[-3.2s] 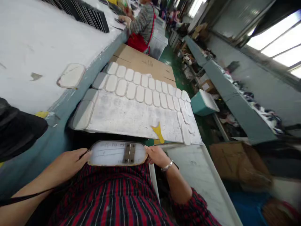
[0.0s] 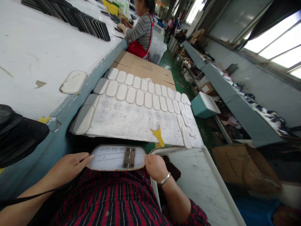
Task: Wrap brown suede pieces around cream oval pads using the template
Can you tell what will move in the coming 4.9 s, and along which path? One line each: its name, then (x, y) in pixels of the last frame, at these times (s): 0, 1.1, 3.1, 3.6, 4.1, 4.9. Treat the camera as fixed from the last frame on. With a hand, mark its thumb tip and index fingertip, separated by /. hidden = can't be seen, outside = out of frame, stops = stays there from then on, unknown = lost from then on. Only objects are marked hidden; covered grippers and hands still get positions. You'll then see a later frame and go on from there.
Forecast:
cream oval pad: (187, 138) (187, 138) hidden hidden (166, 132) (146, 133)
cream oval pad: (181, 123) (181, 123) (181, 123) (169, 117) (152, 109) (121, 126)
left hand: (93, 158)/(85, 167) (91, 165)/(87, 167) unknown
right hand: (147, 156)/(147, 162) (142, 166)/(143, 172) unknown

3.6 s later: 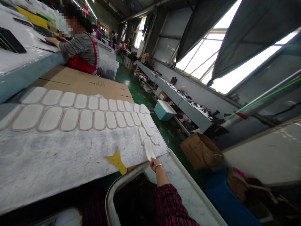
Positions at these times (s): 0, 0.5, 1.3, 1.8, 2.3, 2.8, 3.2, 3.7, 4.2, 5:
oval template with metal hinge and brown edging: (56, 219) (56, 219) (56, 219) (56, 219) (56, 219) (56, 219) outside outside outside outside
cream oval pad: hidden (110, 165) (80, 179) (91, 174) outside hidden (76, 179) hidden hidden hidden
cream oval pad: (126, 135) (96, 134) (44, 175) (39, 178) stops

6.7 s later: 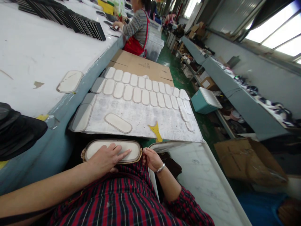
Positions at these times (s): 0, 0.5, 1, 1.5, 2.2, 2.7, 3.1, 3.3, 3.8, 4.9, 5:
left hand: (116, 171)/(131, 151) (117, 170)/(131, 152) (118, 170)/(132, 150) (119, 174)/(131, 150) (83, 148)/(86, 148) (89, 148)/(87, 147) (94, 146)/(97, 132) (111, 142)/(119, 131) (118, 147)/(129, 144) (121, 143)/(125, 142) (124, 141)/(125, 144)
right hand: (143, 149)/(144, 154) (144, 150)/(144, 153) (144, 150)/(144, 153) (138, 151)/(142, 152) (137, 150)/(142, 153) (137, 149)/(142, 153) (140, 144)/(142, 144) (137, 132)/(131, 139) (126, 140)/(124, 144) (132, 144)/(130, 141) (133, 143)/(132, 142)

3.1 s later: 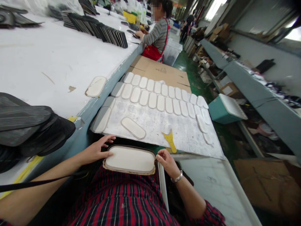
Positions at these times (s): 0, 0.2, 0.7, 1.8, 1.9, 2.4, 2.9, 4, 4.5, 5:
left hand: (113, 152)/(116, 137) (129, 150)/(136, 139) (135, 156)/(145, 153) (138, 152)/(142, 151) (141, 151)/(141, 153) (142, 147)/(141, 149) (143, 143)/(140, 147) (142, 155)/(147, 150) stops
right hand: (156, 155)/(157, 155) (153, 142)/(146, 147) (143, 149)/(139, 151) (148, 154)/(146, 150) (150, 153)/(148, 151) (149, 152)/(150, 154) (152, 148)/(152, 151) (149, 153)/(146, 151) (155, 145)/(147, 149) (145, 147)/(138, 150)

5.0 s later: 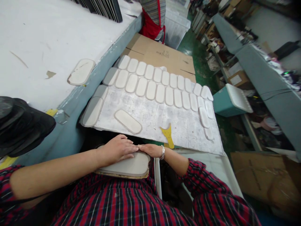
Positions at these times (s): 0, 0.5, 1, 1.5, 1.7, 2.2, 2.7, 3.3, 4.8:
oval template with metal hinge and brown edging: (122, 166) (120, 167) (119, 165) (119, 166) (118, 166) (117, 165) (116, 165) (118, 166) (115, 166)
cream oval pad: (122, 164) (121, 165) (120, 163) (119, 164) (118, 164) (118, 162) (117, 163) (119, 164) (116, 163)
left hand: (134, 156)/(138, 151) (132, 156)/(136, 154) (109, 155)/(120, 145) (100, 155)/(109, 149) (100, 154)/(107, 148) (93, 162)/(100, 153) (126, 192)/(129, 179) (127, 186)/(130, 178) (124, 176)/(130, 168)
right hand: (138, 147)/(131, 149) (136, 150)/(127, 150) (125, 149)/(118, 149) (111, 147)/(108, 149) (105, 147)/(103, 150) (119, 147)/(117, 147) (141, 186)/(142, 189) (138, 188)/(137, 181) (130, 180)/(132, 174)

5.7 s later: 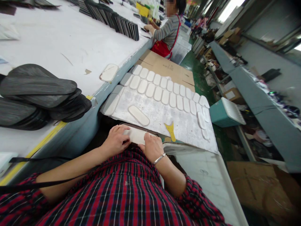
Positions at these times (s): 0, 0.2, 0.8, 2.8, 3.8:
left hand: (130, 141)/(128, 142) (130, 140)/(128, 139) (119, 138)/(117, 125) (134, 145)/(143, 133) (87, 144)/(93, 130)
right hand: (140, 145)/(145, 139) (140, 143)/(145, 136) (127, 141)/(132, 138) (135, 143)/(131, 154) (117, 160)/(113, 165)

